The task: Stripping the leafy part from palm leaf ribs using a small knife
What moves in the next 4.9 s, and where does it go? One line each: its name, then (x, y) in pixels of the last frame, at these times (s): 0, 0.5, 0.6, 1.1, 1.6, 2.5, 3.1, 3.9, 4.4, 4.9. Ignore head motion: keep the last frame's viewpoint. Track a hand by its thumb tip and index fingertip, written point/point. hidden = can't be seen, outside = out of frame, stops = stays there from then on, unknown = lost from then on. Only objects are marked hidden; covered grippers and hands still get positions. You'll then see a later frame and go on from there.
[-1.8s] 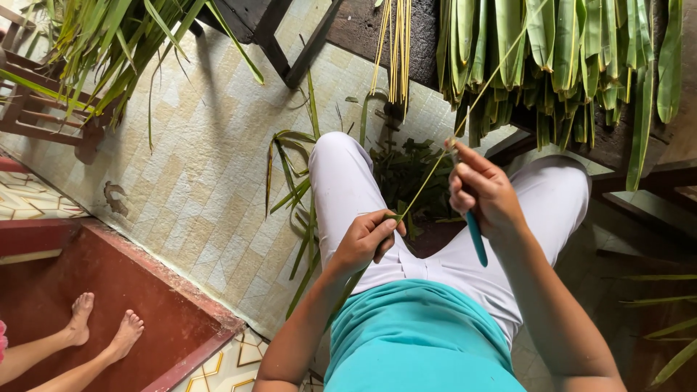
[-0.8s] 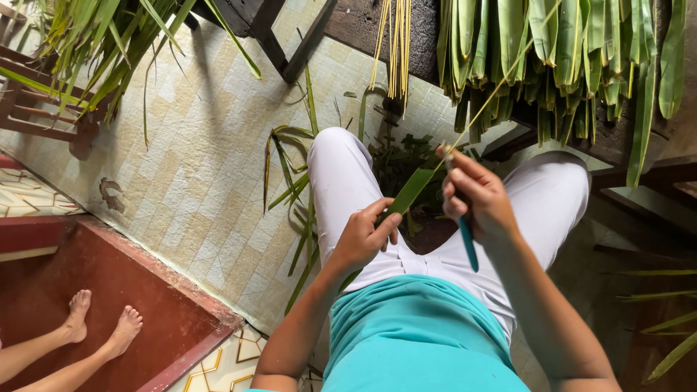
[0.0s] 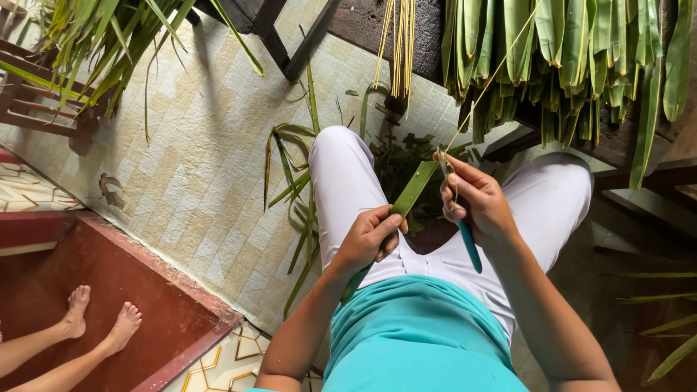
small knife with teal handle: (461, 216) (454, 230) (459, 222) (455, 219) (436, 250) (467, 211) (432, 246) (431, 240) (435, 235) (456, 197)
palm leaf with thin yellow rib: (438, 161) (439, 163) (438, 162) (437, 156) (438, 145) (441, 152) (464, 136) (463, 135) (450, 120) (444, 123)
left hand: (395, 217)/(402, 229) (400, 212)/(405, 226) (401, 213)/(407, 227) (403, 210)/(411, 220) (397, 202)/(405, 218) (392, 220)/(399, 232) (396, 197)/(407, 173) (402, 192)/(408, 178) (406, 193)/(408, 187) (396, 208)/(399, 202)
right hand: (452, 175)/(444, 151) (445, 191)/(438, 167) (453, 186)/(444, 160) (446, 183)/(438, 159) (422, 221)/(415, 196) (460, 170)/(451, 147) (418, 215)/(415, 179) (424, 204)/(420, 178) (425, 202)/(420, 178) (445, 153)/(443, 130)

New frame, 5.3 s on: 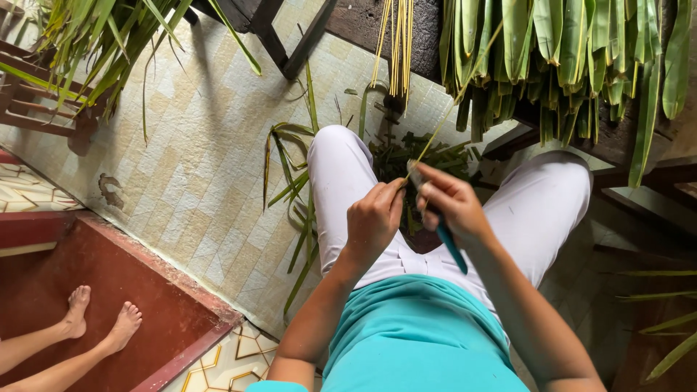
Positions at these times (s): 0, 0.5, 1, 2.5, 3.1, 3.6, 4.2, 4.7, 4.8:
small knife with teal handle: (439, 222) (466, 205) (445, 238) (480, 205) (479, 204) (457, 223) (443, 239) (442, 233) (454, 220)
palm leaf with thin yellow rib: (446, 118) (456, 130) (449, 128) (467, 140) (475, 141) (455, 150) (446, 150) stops
left hand: (401, 191)/(403, 181) (399, 216)/(406, 212) (399, 206)/(411, 208) (394, 224)/(402, 237) (399, 219)/(406, 226) (405, 221)/(414, 217) (402, 206)/(413, 222) (398, 215)/(409, 223) (400, 219)/(411, 223)
right hand: (426, 187)/(421, 162) (460, 162)/(453, 137) (432, 204)/(423, 180) (476, 162)/(470, 133) (479, 164)/(476, 136) (454, 188)/(448, 160) (431, 210)/(426, 186) (433, 202)/(427, 178) (448, 184)/(443, 160)

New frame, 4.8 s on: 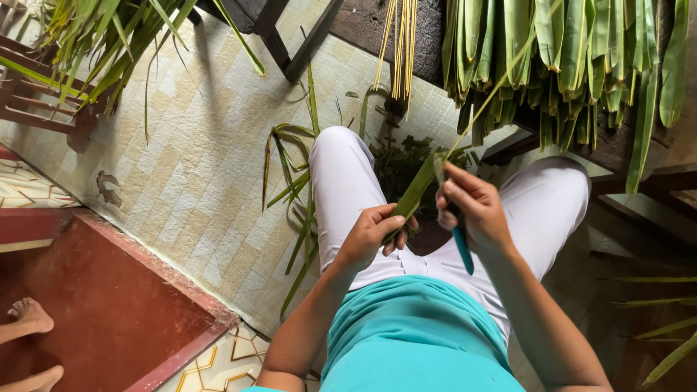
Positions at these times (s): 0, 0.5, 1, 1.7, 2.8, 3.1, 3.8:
small knife with teal handle: (454, 220) (437, 245) (444, 240) (453, 217) (433, 237) (436, 235) (447, 218)
palm leaf with thin yellow rib: (450, 152) (435, 140) (448, 150) (440, 152) (464, 138) (467, 135) (456, 126)
left hand: (400, 219)/(411, 223) (391, 203)/(404, 213) (402, 208)/(411, 219) (404, 222)/(413, 220) (406, 199)/(406, 205) (407, 192)/(408, 193) (404, 192)/(409, 186)
right hand: (449, 184)/(444, 160) (426, 213)/(416, 190) (434, 208)/(425, 184) (445, 180)/(438, 153) (421, 203)/(418, 177) (423, 200)/(419, 177) (434, 184)/(431, 158)

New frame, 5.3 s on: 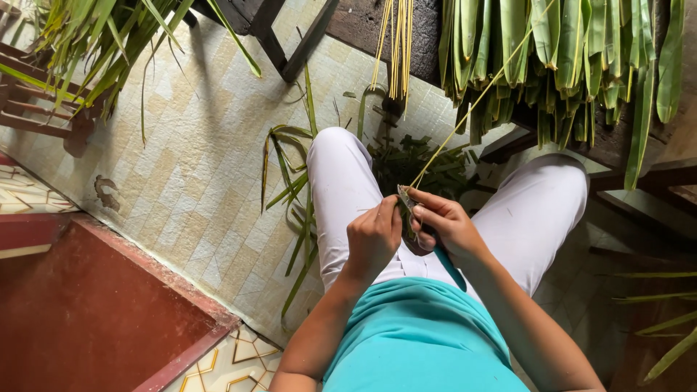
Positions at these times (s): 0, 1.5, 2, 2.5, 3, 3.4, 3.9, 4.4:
small knife with teal handle: (432, 242) (464, 211) (453, 222) (451, 217) (435, 228) (468, 203) (431, 245) (445, 230)
palm leaf with thin yellow rib: (451, 134) (453, 141) (449, 137) (451, 133) (425, 137) (428, 165) (392, 178) (400, 196)
left hand: (395, 204)/(397, 201) (396, 220)/(401, 226) (397, 212)/(399, 214) (402, 211)/(409, 218) (410, 198)/(414, 197) (419, 210)/(425, 202) (403, 174)/(403, 171) (417, 207)/(425, 193)
right hand: (419, 209)/(411, 187) (455, 174)/(447, 151) (443, 181)/(437, 156) (440, 182)/(432, 161) (422, 202)/(415, 179) (468, 179)/(469, 146) (425, 215)/(421, 193) (444, 199)/(444, 177)

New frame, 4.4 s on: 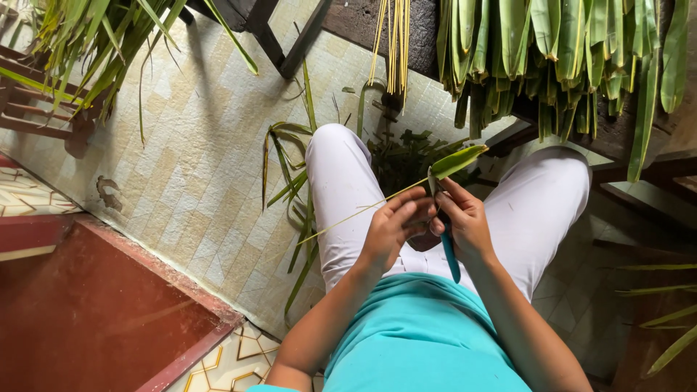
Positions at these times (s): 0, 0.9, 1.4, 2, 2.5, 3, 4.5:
small knife with teal handle: (443, 226) (447, 236) (456, 236) (453, 206) (459, 196) (436, 231) (450, 200)
palm leaf with thin yellow rib: (397, 194) (422, 187) (419, 194) (408, 197) (405, 196) (408, 187) (405, 192)
left hand: (414, 204)/(422, 190) (419, 190)/(426, 194) (412, 201)/(416, 208) (401, 204)/(412, 210) (401, 202)/(407, 209) (403, 187)/(410, 195) (402, 196)/(407, 204)
right hand: (442, 196)/(442, 174) (433, 208)/(430, 181) (436, 196)/(434, 172) (439, 173)/(436, 141) (444, 162)/(444, 137) (418, 205)/(412, 176) (441, 164)/(437, 139)

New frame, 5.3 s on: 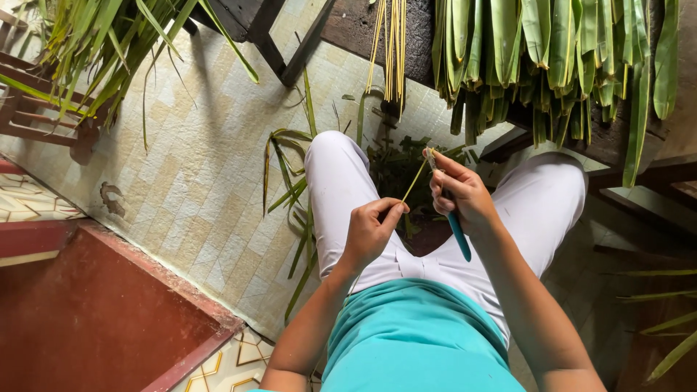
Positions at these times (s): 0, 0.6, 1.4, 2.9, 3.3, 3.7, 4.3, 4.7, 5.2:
small knife with teal handle: (449, 209) (453, 211) (456, 214) (441, 228) (436, 233) (444, 228) (432, 234) (447, 218) (430, 220)
palm leaf with thin yellow rib: (404, 199) (402, 197) (399, 197) (399, 197) (401, 195) (401, 199) (400, 198) (400, 203) (385, 221)
left hand: (401, 208)/(407, 210) (399, 204)/(403, 202) (397, 201)/(402, 201) (393, 202)/(403, 210) (397, 203)/(404, 203) (397, 205)/(402, 206) (395, 204)/(399, 202) (402, 212)/(405, 210) (405, 186)/(408, 182)
right hand: (437, 172)/(431, 148) (440, 170)/(434, 145) (441, 176)/(436, 147) (422, 197)/(413, 174) (417, 205)/(410, 178) (424, 196)/(418, 170) (415, 206)/(407, 178) (430, 186)/(426, 157) (416, 188)/(411, 165)

